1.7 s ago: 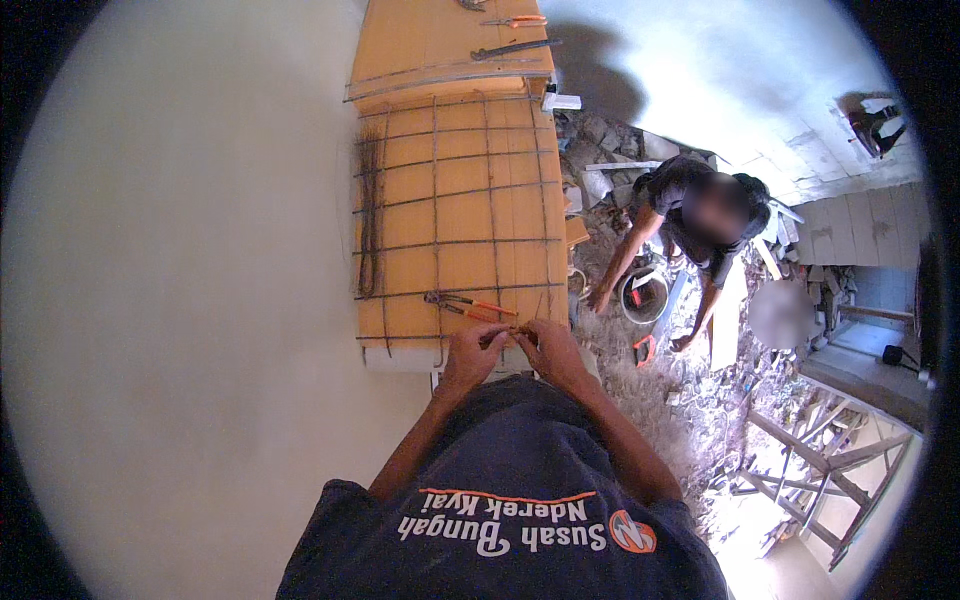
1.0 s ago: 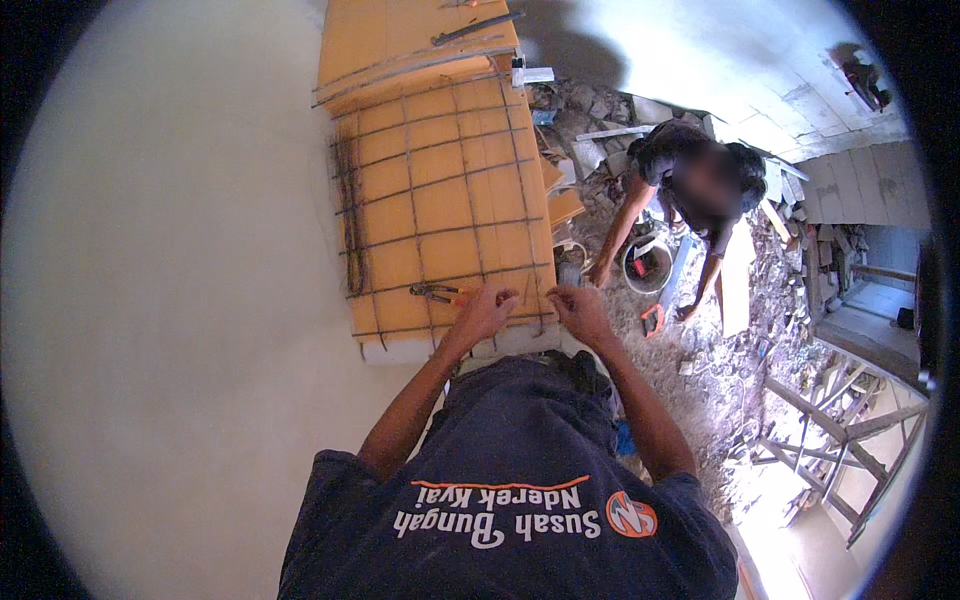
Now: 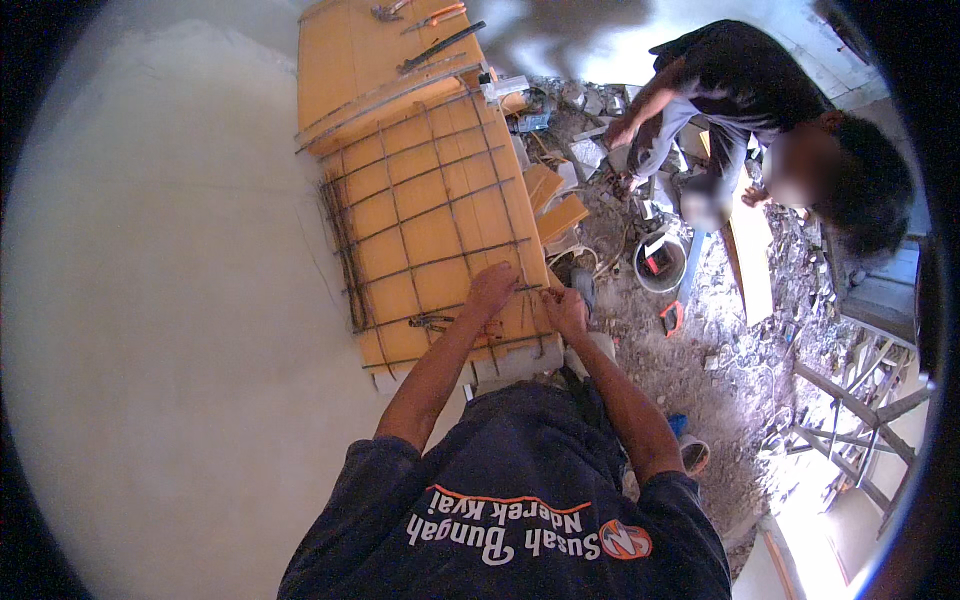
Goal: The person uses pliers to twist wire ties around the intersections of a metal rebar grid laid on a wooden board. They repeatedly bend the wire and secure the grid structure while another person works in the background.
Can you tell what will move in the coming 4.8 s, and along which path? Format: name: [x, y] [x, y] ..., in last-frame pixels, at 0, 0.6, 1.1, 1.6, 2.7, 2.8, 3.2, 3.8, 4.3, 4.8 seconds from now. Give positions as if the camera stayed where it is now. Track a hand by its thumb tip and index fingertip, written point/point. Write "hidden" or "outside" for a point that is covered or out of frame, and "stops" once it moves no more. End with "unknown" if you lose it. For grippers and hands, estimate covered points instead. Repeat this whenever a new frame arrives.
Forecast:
orange-handled pliers: [441, 322] [441, 322] [441, 322] [441, 322] [441, 322] [441, 322] [441, 322] [441, 322] [432, 319] [579, 301]
piece of tie wire: [530, 288] [538, 287] [543, 287] [549, 300] [533, 275] [520, 280] [532, 286] hidden hidden hidden
left hand: [519, 284]/[515, 281] [524, 285]/[517, 284] [530, 296]/[529, 286] [550, 308]/[553, 319] [513, 261]/[499, 266] [493, 272]/[485, 278] [466, 327]/[464, 329] [445, 355]/[444, 355] [440, 361]/[438, 361] [534, 295]/[532, 301]
right hand: [545, 294]/[550, 292] [540, 294]/[541, 293] [545, 282]/[546, 292] [546, 287]/[548, 294] [545, 279]/[540, 285] [543, 280]/[535, 286] [532, 296]/[553, 291] [519, 300]/[524, 304] [453, 324]/[451, 306] [583, 310]/[586, 295]

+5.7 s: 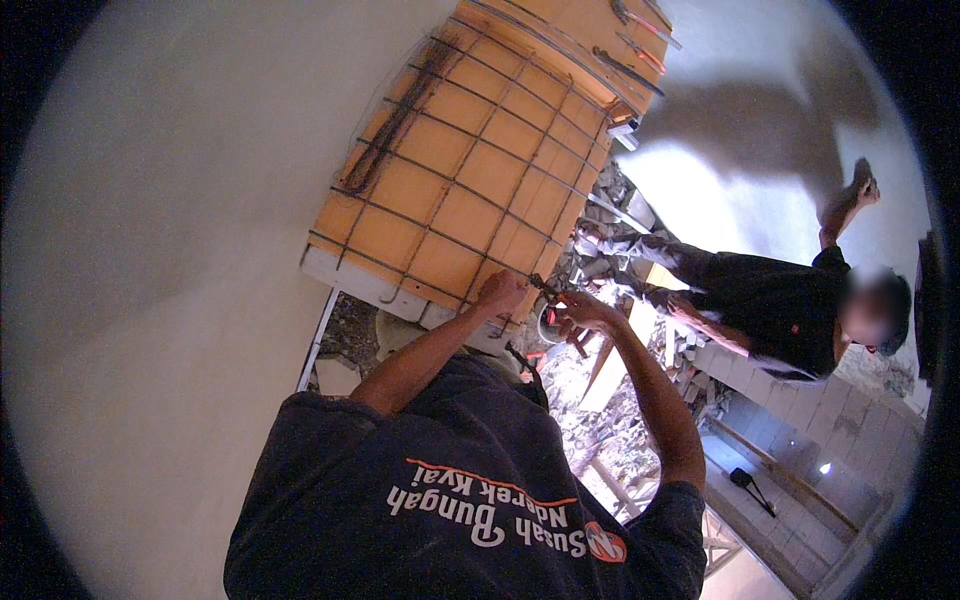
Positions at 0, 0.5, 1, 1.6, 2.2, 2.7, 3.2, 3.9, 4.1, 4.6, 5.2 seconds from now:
orange-handled pliers: [558, 304] [557, 301] [557, 302] [546, 311] [566, 293] [570, 282] [572, 288] [565, 285] [567, 288] [570, 301] [582, 302]
left hand: [526, 293]/[511, 293] [522, 290]/[510, 289] [525, 294]/[514, 291] [539, 284]/[540, 303] [550, 264]/[560, 279] [553, 257]/[566, 268] [555, 277]/[583, 293] [565, 265]/[577, 280] [573, 258]/[577, 273] [562, 269]/[566, 283] [569, 262]/[576, 279]
right hand: [558, 312]/[553, 307] [555, 310]/[554, 305] [553, 315]/[564, 320] [541, 315]/[547, 325] [575, 316]/[581, 308] [580, 298]/[582, 291] [580, 312]/[592, 312] [584, 297]/[590, 287] [580, 292]/[585, 289] [569, 321]/[586, 318] [588, 314]/[593, 309]

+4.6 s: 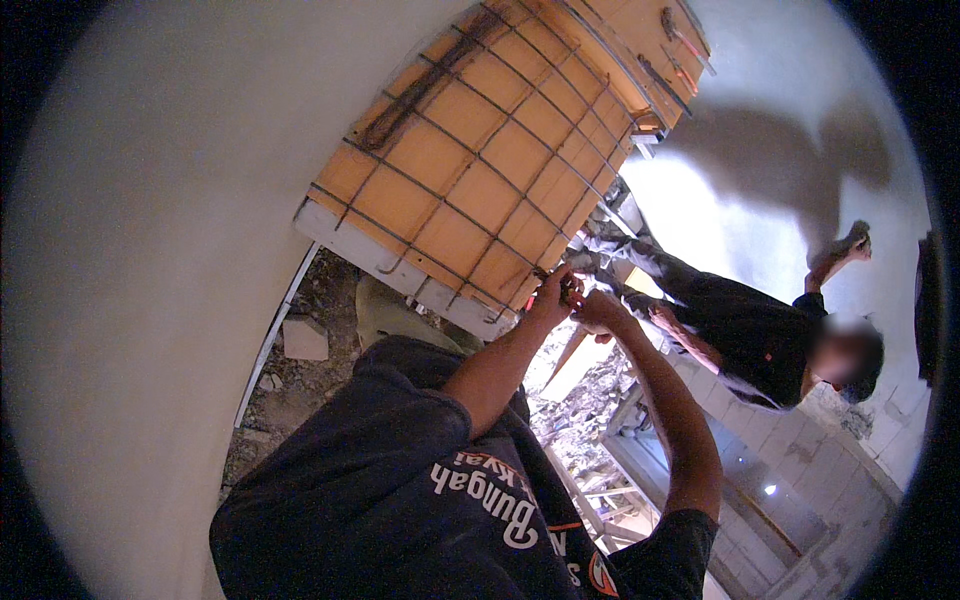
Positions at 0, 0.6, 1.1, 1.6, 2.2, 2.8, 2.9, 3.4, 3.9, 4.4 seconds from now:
orange-handled pliers: [571, 295] [581, 298] [576, 288] [563, 278] [550, 296] [557, 300] [557, 310] [574, 301] [596, 340] [632, 374]
piece of tie wire: hidden hidden hidden hidden hidden hidden hidden hidden [593, 295] [633, 294]
left hand: [565, 261]/[567, 277] [571, 255]/[575, 273] [559, 262]/[569, 280] [554, 252]/[560, 256] [551, 249]/[554, 262] [547, 258]/[549, 272] [544, 264]/[546, 277] [575, 265]/[574, 280] [591, 293]/[602, 306] [620, 313]/[615, 303]
right hand: [568, 315]/[584, 315] [585, 310]/[590, 306] [577, 320]/[589, 324] [575, 297]/[578, 303] [559, 296]/[559, 299] [558, 317]/[557, 322] [558, 320]/[562, 317] [557, 318]/[560, 329] [587, 358]/[569, 362] [611, 394]/[581, 417]

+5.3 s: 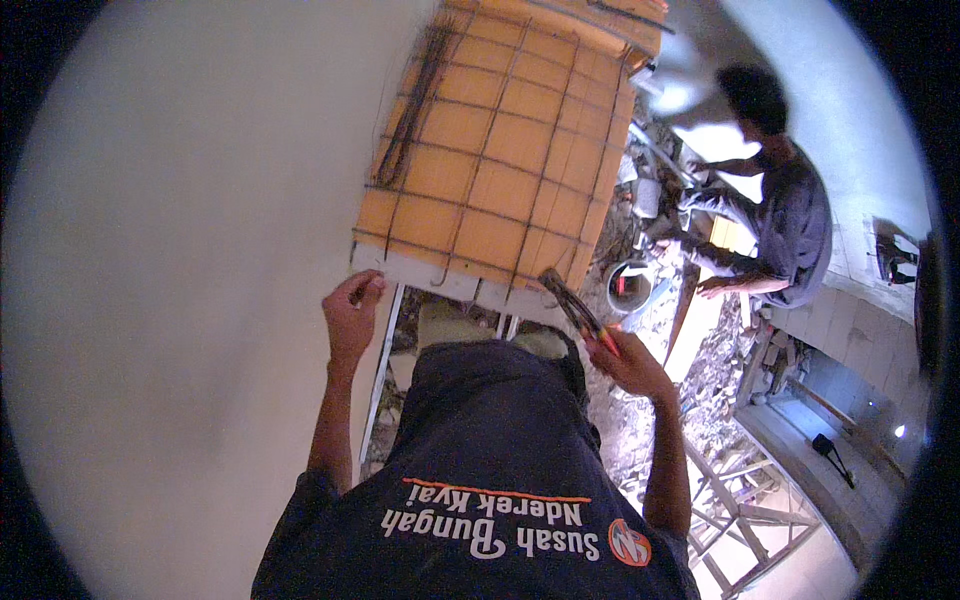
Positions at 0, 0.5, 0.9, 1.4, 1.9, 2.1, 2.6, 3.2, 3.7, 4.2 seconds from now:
orange-handled pliers: [581, 315] [532, 256] [509, 238] stops
piece of tie wire: [378, 277] [493, 274] [515, 277] [522, 279] [490, 262] [493, 247] [477, 250] [481, 248] [478, 210] [469, 223]
left hand: [384, 281]/[385, 279] [488, 277]/[492, 276] [513, 283]/[512, 285] [518, 295]/[519, 297] [494, 273]/[488, 271] [488, 256]/[486, 251] [481, 259]/[475, 261] [401, 180]/[376, 185] [412, 164]/[389, 146] [410, 159]/[394, 129]
right hand: [587, 347]/[586, 338] [540, 276]/[546, 249] [526, 273]/[524, 271] [527, 270]/[526, 265] [493, 262]/[497, 247] [500, 240]/[498, 233] [487, 242]/[489, 239] [484, 250]/[482, 252] [479, 213]/[478, 212] [474, 226]/[472, 225]

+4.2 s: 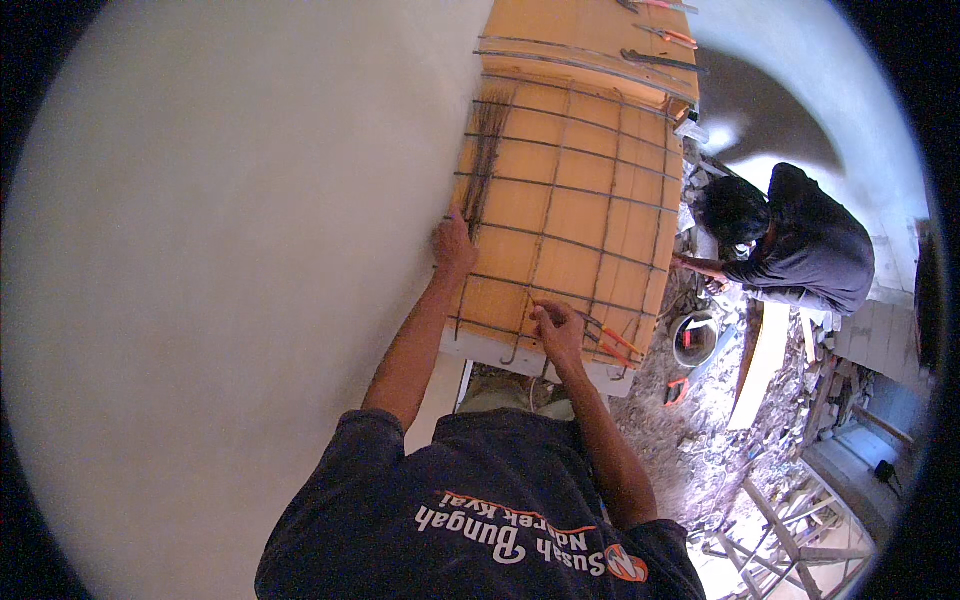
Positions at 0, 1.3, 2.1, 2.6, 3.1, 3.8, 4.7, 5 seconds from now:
bundle of tie wires: [482, 168] [539, 163] stops
piece of tie wire: [534, 304] [505, 283] [480, 234] [484, 234] [479, 231] [485, 229] [468, 212] [476, 222]
left hand: [473, 239]/[454, 210] [502, 279]/[501, 277] [464, 222]/[461, 216] [480, 220]/[473, 221] [476, 227]/[474, 222] [479, 234]/[482, 223] [464, 214]/[466, 210] [459, 226]/[461, 217]
right hand: [539, 308]/[537, 307] [509, 290]/[508, 292] [497, 244]/[490, 251] [490, 237]/[489, 240] [485, 237]/[485, 247] [491, 229]/[490, 242] [465, 219]/[478, 222] [482, 222]/[497, 225]

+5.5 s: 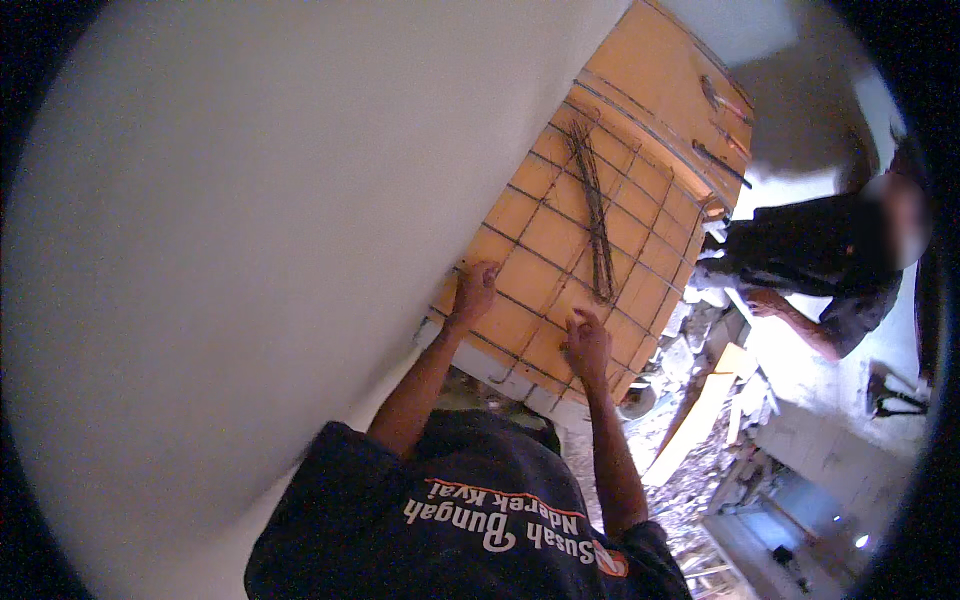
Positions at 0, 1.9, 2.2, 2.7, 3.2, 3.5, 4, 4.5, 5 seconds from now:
orange-handled pliers: hidden [596, 377] [569, 296] [557, 249] [545, 248] [540, 239] [566, 247] [561, 262] [574, 256]
left hand: [490, 275]/[493, 267] [515, 240]/[525, 241] [528, 277]/[534, 279] [522, 251]/[536, 254] [524, 247]/[533, 250] [522, 241]/[535, 245] [548, 239]/[559, 246] [546, 235]/[555, 246] [546, 227]/[556, 242]
right hand: [563, 322]/[577, 310] [592, 379]/[590, 373] [570, 303]/[569, 300] [561, 269]/[552, 245] [553, 274]/[552, 254] [553, 256]/[553, 237] [572, 249]/[577, 241] [578, 280]/[587, 277] [573, 284]/[583, 282]

